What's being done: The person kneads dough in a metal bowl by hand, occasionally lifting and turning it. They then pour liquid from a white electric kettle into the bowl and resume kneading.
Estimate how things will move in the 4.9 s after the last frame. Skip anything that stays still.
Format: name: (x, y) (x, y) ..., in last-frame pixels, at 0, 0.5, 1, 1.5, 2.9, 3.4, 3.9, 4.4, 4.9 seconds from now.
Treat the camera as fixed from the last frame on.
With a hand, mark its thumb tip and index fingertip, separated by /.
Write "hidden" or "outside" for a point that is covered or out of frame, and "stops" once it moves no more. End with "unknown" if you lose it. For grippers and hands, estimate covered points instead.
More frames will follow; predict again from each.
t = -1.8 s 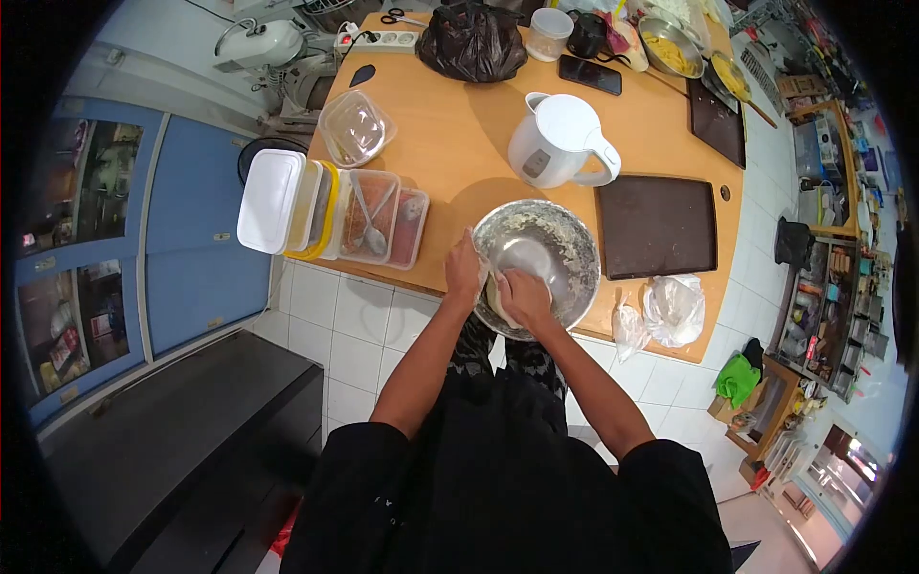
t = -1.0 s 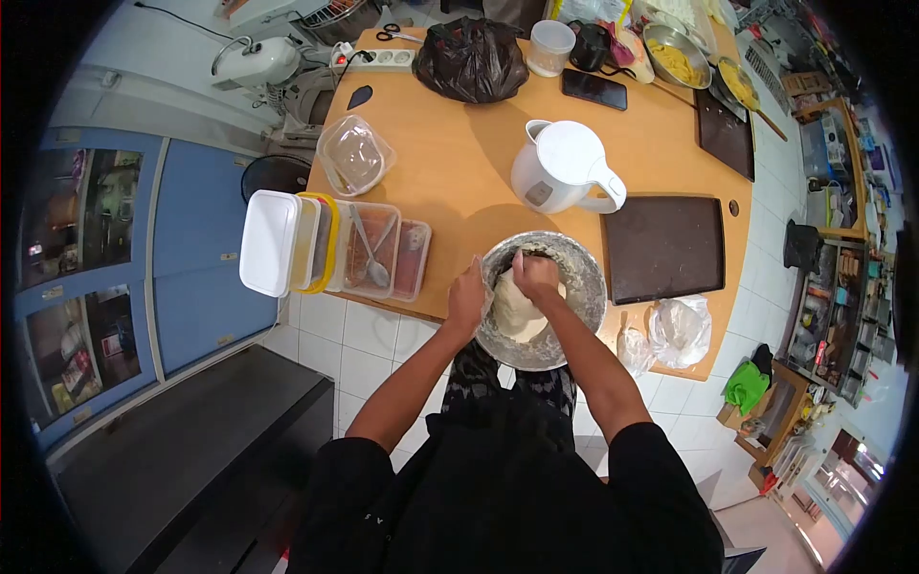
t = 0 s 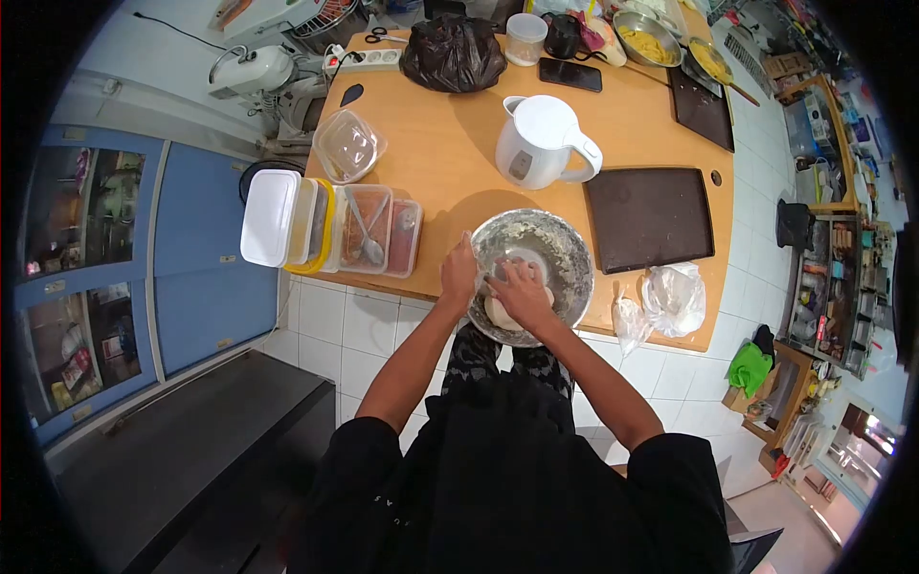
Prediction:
lump of dough: (511, 309) (537, 303) (522, 294) (518, 288) (533, 308) (533, 299) (524, 284) (532, 304) (546, 306)
left hand: (469, 252)/(464, 233) (467, 249)/(464, 237) (478, 247)/(477, 229) (475, 247)/(474, 231) (477, 246)/(474, 232) (483, 247)/(482, 231) (482, 248)/(481, 227) (478, 236)/(476, 226) (483, 235)/(482, 222)
right hand: (500, 286)/(492, 270) (494, 308)/(508, 296) (503, 271)/(514, 268) (504, 244)/(514, 253) (498, 294)/(510, 298) (504, 288)/(513, 294) (527, 225)/(524, 244) (534, 288)/(540, 284) (538, 329)/(550, 308)

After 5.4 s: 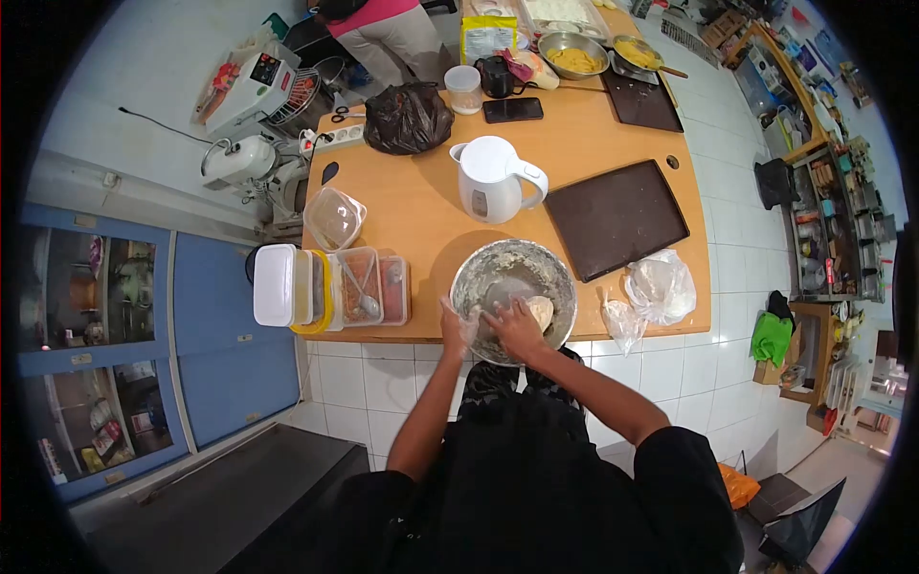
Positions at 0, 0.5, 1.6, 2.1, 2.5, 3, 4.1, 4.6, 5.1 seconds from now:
lump of dough: (531, 314) (502, 318) (508, 306) (512, 306) (510, 327) (508, 332) (502, 309) (507, 309) (509, 328)
left hand: (473, 308)/(451, 288) (448, 280)/(449, 276) (456, 280)/(451, 265) (456, 274)/(455, 264) (457, 271)/(452, 263) (456, 275)/(452, 263) (457, 276)/(457, 259) (454, 275)/(451, 259) (458, 269)/(455, 259)
right hand: (500, 344)/(493, 316) (500, 317)/(492, 299) (479, 276)/(493, 283) (488, 285)/(504, 288) (520, 313)/(513, 289) (500, 318)/(512, 314) (478, 267)/(485, 282) (496, 287)/(505, 285) (516, 328)/(521, 327)

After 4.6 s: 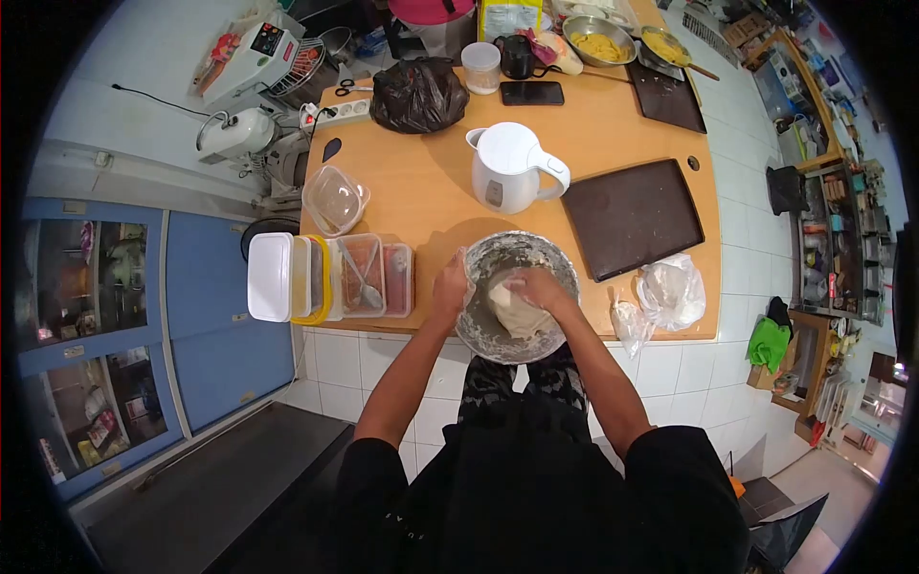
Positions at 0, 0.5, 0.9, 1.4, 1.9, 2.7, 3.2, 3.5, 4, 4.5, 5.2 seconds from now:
lump of dough: (517, 307) (518, 328) (518, 325) (521, 321) (511, 309) (520, 318) (519, 322) (510, 323) (504, 314) (509, 295) (507, 311)
right hand: (507, 284)/(516, 281) (527, 331)/(531, 328) (490, 324)/(500, 303) (496, 327)/(499, 321) (483, 275)/(493, 283) (530, 329)/(524, 318) (533, 333)/(539, 319) (505, 307)/(526, 298) (507, 292)/(517, 289) (494, 255)/(510, 264) (524, 293)/(522, 291)

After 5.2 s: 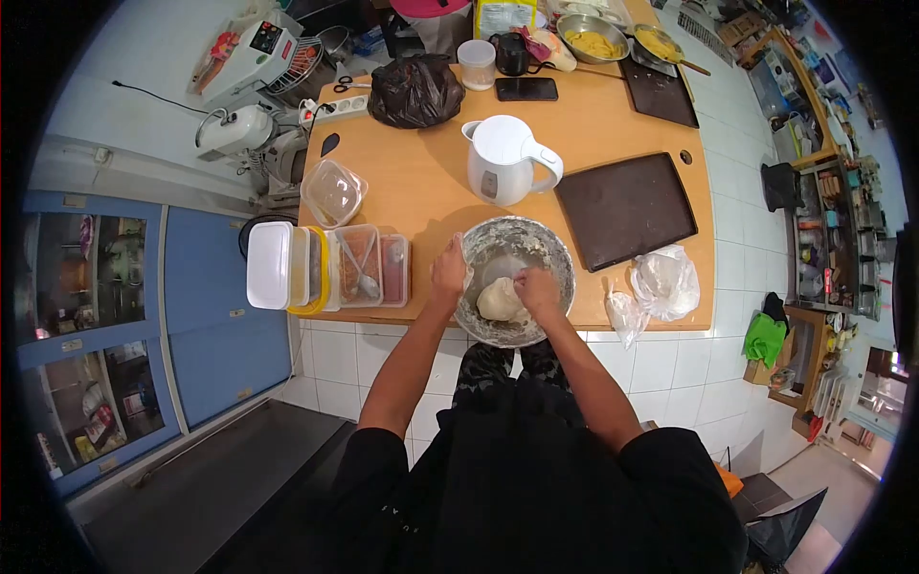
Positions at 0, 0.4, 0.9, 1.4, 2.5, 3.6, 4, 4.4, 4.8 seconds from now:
lump of dough: (503, 300) (505, 302) (497, 307) (500, 305) (504, 294) (518, 308) (511, 303) (518, 315) (500, 295)
left hand: (459, 249)/(455, 235) (459, 251)/(455, 241) (459, 250)/(455, 240) (456, 258)/(450, 241) (459, 253)/(453, 248) (479, 275)/(472, 245) (534, 297)/(538, 284) (524, 340)/(534, 328) (526, 290)/(522, 276)
right hand: (519, 282)/(518, 280) (530, 284)/(536, 270) (493, 313)/(495, 298) (488, 306)/(494, 281) (495, 277)/(494, 265) (580, 282)/(597, 267) (565, 275)/(568, 269) (566, 267)/(569, 258) (553, 263)/(557, 255)

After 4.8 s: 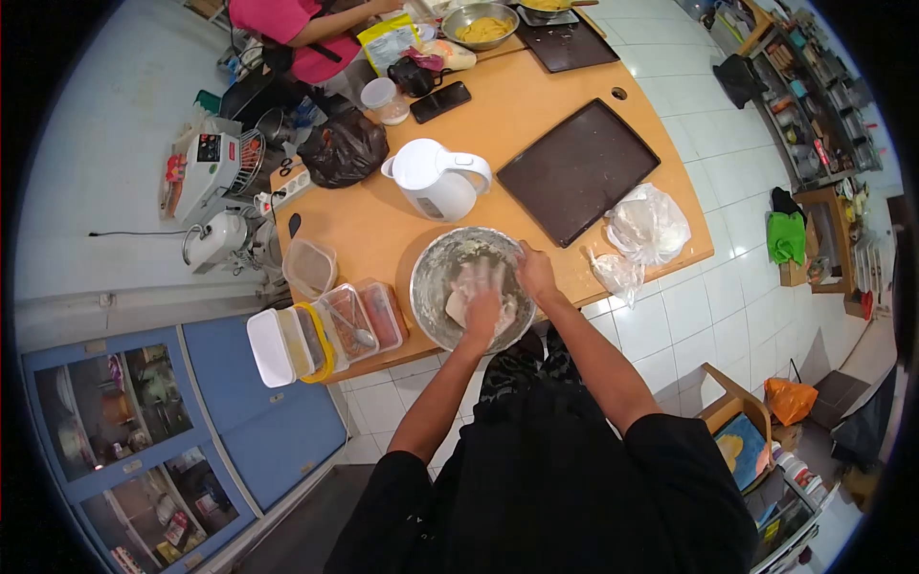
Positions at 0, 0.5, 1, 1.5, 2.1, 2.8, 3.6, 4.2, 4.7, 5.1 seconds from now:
metal mixing bowl: (474, 290) (475, 293) (476, 290) (478, 290) (477, 291) (477, 292) (476, 295) (474, 296) (483, 294) (486, 274)
lump of dough: (474, 306) (480, 314) (480, 309) (485, 289) (484, 286) (466, 296) (443, 293) stops
white electric kettle: (434, 179) (434, 179) (434, 179) (434, 179) (434, 179) (434, 179) (434, 179) (436, 183) (465, 158) (518, 171)
left hand: (500, 291)/(492, 279) (488, 310)/(487, 306) (486, 314)/(478, 292) (487, 276)/(480, 247) (479, 299)/(472, 278) (487, 322)/(482, 310) (464, 301)/(457, 290) (448, 304)/(448, 297) (468, 308)/(461, 290) (466, 284)/(459, 265)
right hand: (518, 255)/(520, 246) (515, 252)/(518, 245) (520, 256)/(522, 249) (519, 254)/(522, 247) (517, 253)/(518, 247) (514, 250)/(516, 242) (479, 152)/(477, 159) (471, 132)/(468, 169) (530, 84)/(503, 128) (607, 93)/(572, 140)

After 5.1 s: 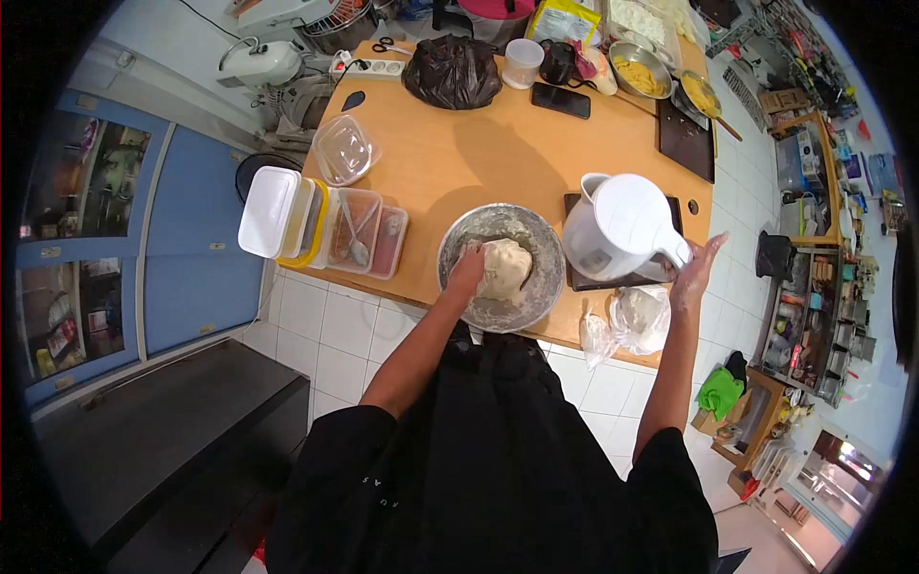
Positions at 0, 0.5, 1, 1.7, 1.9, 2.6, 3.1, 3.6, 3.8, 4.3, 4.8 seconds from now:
white electric kettle: (616, 227) (609, 276) (585, 286) (571, 286) (570, 288) (570, 289) (571, 290) (576, 288) (577, 287) (603, 228) (546, 135)
left hand: (478, 263)/(483, 244) (483, 268)/(486, 258) (476, 259)/(477, 253) stops
right hand: (725, 241)/(672, 242) (696, 264)/(659, 283) (646, 258)/(633, 286) (608, 257)/(619, 295) (599, 259)/(614, 296) (589, 261)/(602, 289) (589, 260)/(606, 290) (602, 257)/(620, 297) (606, 256)/(622, 297) (707, 212)/(656, 231) (625, 131)/(580, 147)

